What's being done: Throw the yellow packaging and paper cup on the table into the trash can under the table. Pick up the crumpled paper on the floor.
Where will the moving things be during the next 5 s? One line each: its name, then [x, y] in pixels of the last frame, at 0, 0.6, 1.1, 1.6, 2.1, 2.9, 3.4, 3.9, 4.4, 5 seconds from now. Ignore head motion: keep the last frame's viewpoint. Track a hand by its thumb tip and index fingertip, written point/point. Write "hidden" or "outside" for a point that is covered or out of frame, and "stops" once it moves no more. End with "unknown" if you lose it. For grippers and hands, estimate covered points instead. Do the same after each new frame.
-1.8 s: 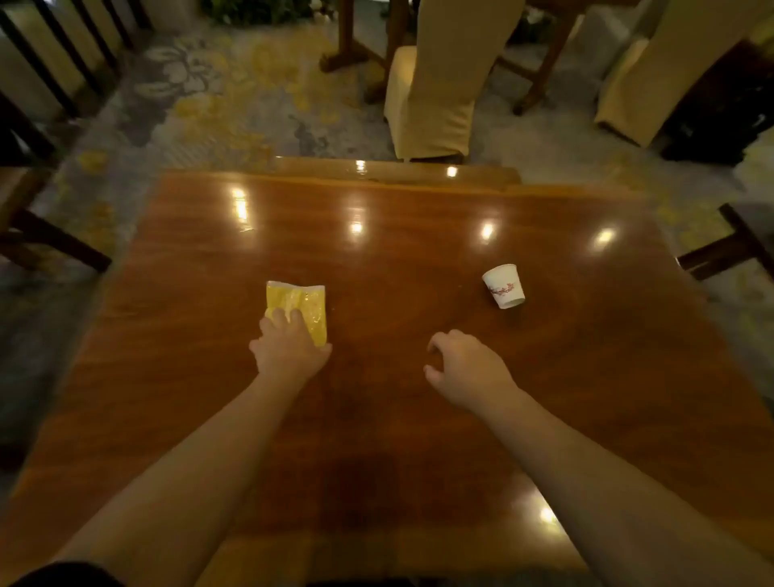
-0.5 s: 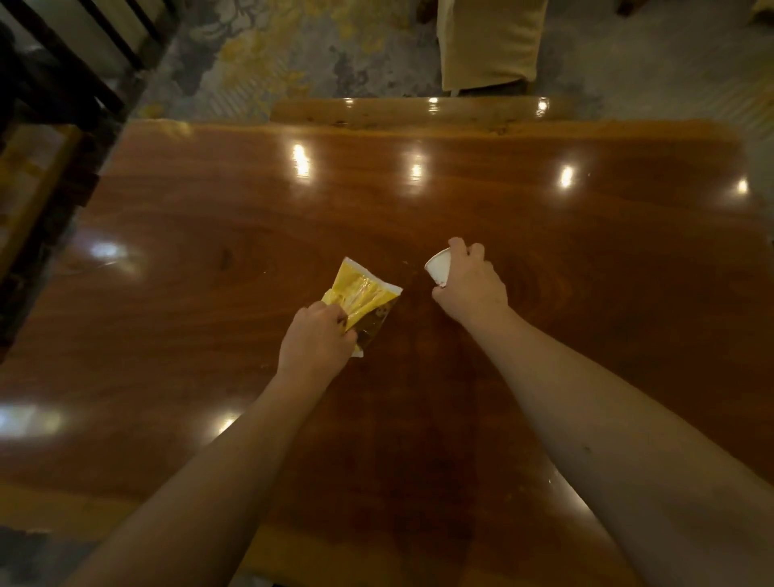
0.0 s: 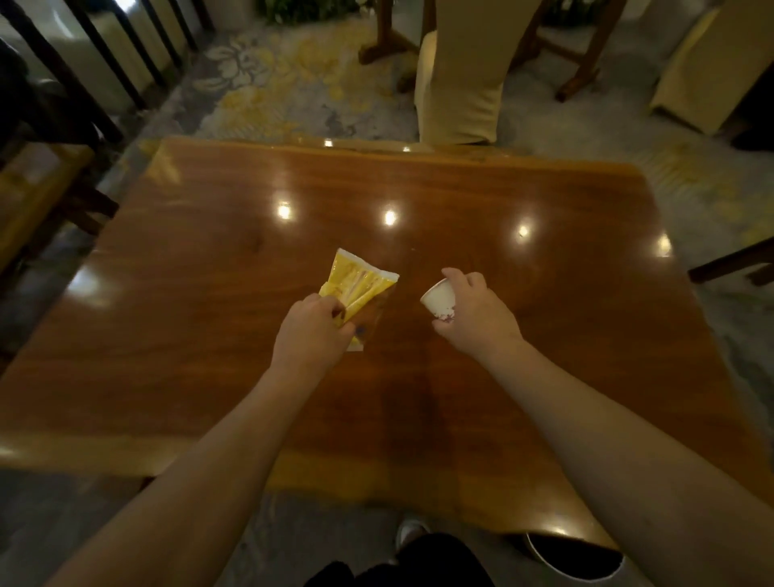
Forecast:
yellow plastic packaging: [357, 294] [318, 509] outside outside outside [619, 573] [586, 544] [615, 578] hidden hidden
white paper cup with red print: [440, 300] outside outside outside outside outside [633, 571] hidden hidden hidden
left hand: [354, 319]/[343, 311] [321, 552]/[305, 503] outside outside outside outside/[603, 584] [605, 561]/[572, 542] [599, 585]/[588, 576] outside outside
right hand: [435, 323]/[446, 270] outside/[474, 522] outside outside outside outside/[658, 572] [625, 573]/[629, 537] outside/[638, 574] outside outside

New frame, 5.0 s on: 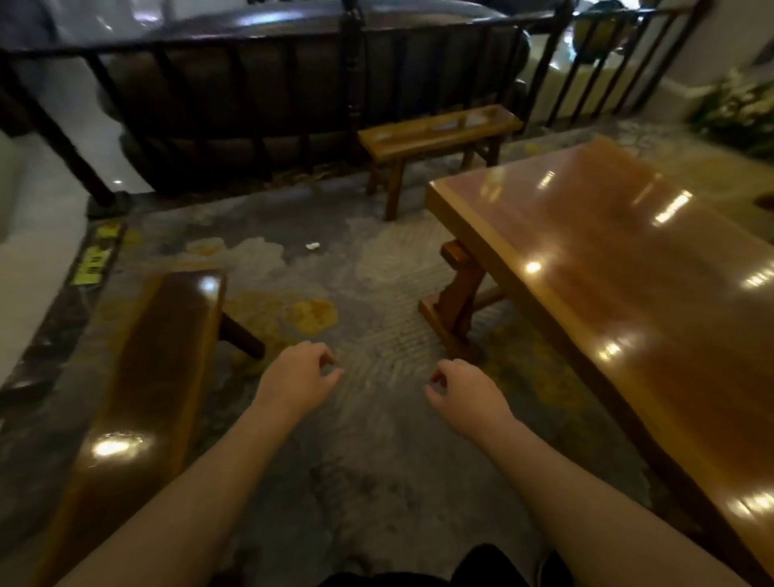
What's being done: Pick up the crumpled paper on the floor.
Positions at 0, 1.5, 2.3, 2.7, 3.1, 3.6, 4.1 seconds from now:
crumpled white paper: [313, 246] [313, 246] [313, 246] [321, 249] [321, 227] [353, 129] [421, 63]
left hand: [343, 368]/[333, 362] [307, 164]/[305, 166] [320, 246]/[315, 241] [316, 250]/[315, 249] [322, 229]/[317, 230] [354, 132]/[348, 135] [423, 64]/[421, 62]
right hand: [425, 384]/[431, 381] [339, 161]/[343, 165] [352, 250]/[352, 246] [352, 264]/[351, 253] [353, 244]/[354, 242] [370, 146]/[372, 151] [453, 83]/[455, 86]

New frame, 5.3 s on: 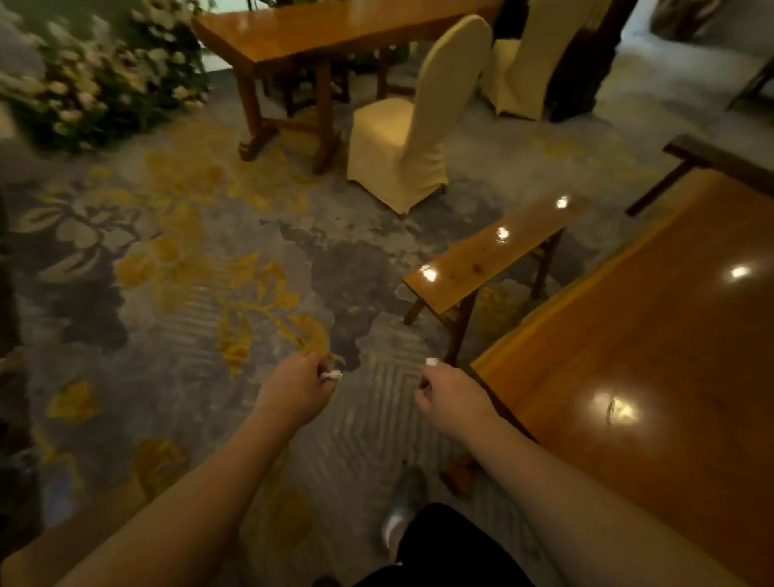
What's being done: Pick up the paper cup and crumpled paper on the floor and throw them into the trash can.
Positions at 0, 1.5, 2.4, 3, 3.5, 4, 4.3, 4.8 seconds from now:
crumpled white paper: [331, 375] [372, 354] [377, 228] [530, 271] outside outside outside outside
white paper cup with red print: [432, 362] [428, 367] [416, 250] [633, 368] outside hidden hidden hidden
left hand: [332, 379]/[324, 379] [372, 351]/[368, 352] [373, 227]/[374, 225] [534, 267]/[538, 264] outside outside outside outside
right hand: [415, 387]/[420, 390] [418, 372]/[434, 365] [403, 253]/[424, 247] [594, 371]/[650, 372] outside unknown

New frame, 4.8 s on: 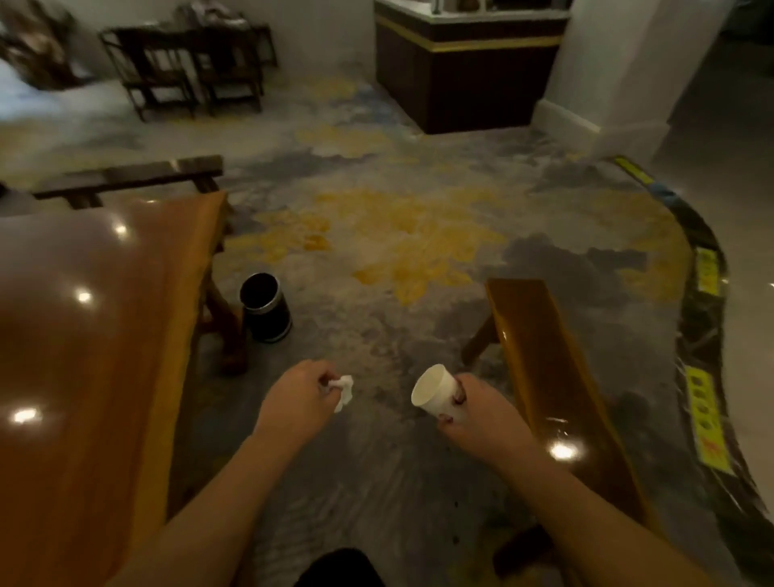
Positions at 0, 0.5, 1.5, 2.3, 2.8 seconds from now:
crumpled white paper: [343, 390] [307, 288] [265, 225] [262, 282] [264, 287]
white paper cup with red print: [439, 393] [362, 272] [286, 203] [273, 270] [269, 280]
left hand: [338, 389]/[338, 388] [303, 288]/[301, 285] [260, 228]/[259, 224] [261, 283]/[257, 286] [259, 282]/[253, 286]
right hand: [437, 422]/[448, 391] [368, 287]/[369, 270] [293, 207]/[290, 202] [278, 273]/[277, 268] [272, 277]/[272, 272]

